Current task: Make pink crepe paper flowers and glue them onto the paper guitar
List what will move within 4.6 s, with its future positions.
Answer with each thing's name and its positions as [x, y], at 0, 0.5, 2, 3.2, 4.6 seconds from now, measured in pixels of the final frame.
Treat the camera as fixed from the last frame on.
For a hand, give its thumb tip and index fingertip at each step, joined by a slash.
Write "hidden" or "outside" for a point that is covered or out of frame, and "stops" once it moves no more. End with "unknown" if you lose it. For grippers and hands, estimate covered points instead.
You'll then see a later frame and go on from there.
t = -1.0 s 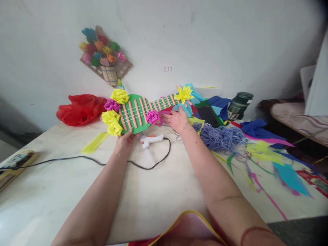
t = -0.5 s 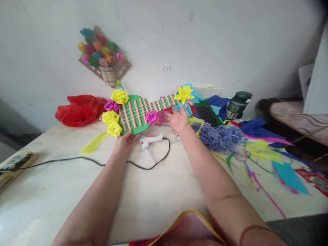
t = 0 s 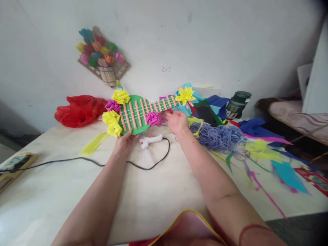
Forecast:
right hand: [174, 112]/[170, 109] [174, 112]/[170, 108] [172, 115]/[172, 112] [161, 120]/[159, 121] [159, 123]/[158, 124]

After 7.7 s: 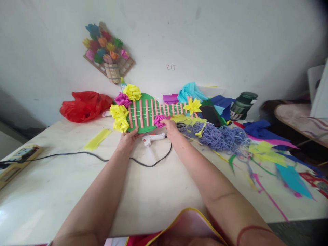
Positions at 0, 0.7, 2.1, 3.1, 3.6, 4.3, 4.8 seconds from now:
green paper guitar with flowers: [151, 113] [149, 113] [141, 110] [147, 110] [139, 109] stops
left hand: [138, 128]/[135, 121] [138, 128]/[135, 121] [133, 126]/[128, 120] [136, 127]/[134, 121] [130, 126]/[127, 120] stops
right hand: [160, 122]/[161, 122] [162, 119]/[161, 122] [180, 113]/[180, 113] [156, 123]/[156, 117] [176, 112]/[174, 113] [167, 116]/[167, 116] [164, 122]/[162, 119]

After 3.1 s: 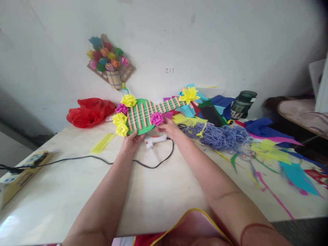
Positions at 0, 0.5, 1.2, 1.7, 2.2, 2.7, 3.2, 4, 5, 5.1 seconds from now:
green paper guitar with flowers: [148, 113] [140, 113] [138, 113] [139, 113] [139, 114] [139, 114] [139, 114] [140, 113] [144, 112] [144, 112]
left hand: [138, 130]/[136, 125] [133, 130]/[130, 124] [132, 129]/[129, 125] [133, 129]/[129, 124] [133, 129]/[127, 124] [133, 129]/[127, 124] [133, 129]/[127, 124] [133, 129]/[128, 124] [134, 130]/[133, 124] [134, 129]/[132, 123]
right hand: [157, 126]/[157, 120] [176, 114]/[174, 115] [168, 119]/[167, 118] [165, 124]/[163, 121] [174, 129]/[172, 123] [173, 130]/[171, 123] [172, 127]/[171, 126] [176, 128]/[171, 122] [176, 121]/[173, 119] [175, 121]/[173, 119]

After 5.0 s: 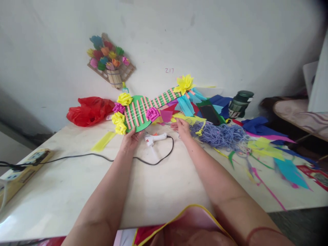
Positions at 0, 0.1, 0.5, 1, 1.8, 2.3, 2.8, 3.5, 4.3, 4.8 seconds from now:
thin wooden stick: hidden hidden hidden hidden [172, 112] [158, 124] stops
right hand: [176, 119]/[173, 118] [175, 120]/[172, 118] [177, 118]/[176, 121] [181, 133]/[180, 131] [176, 118]/[175, 117] [163, 128]/[163, 127] [163, 129]/[163, 130] [163, 129]/[164, 129] [162, 128]/[163, 130] [162, 128]/[161, 130]

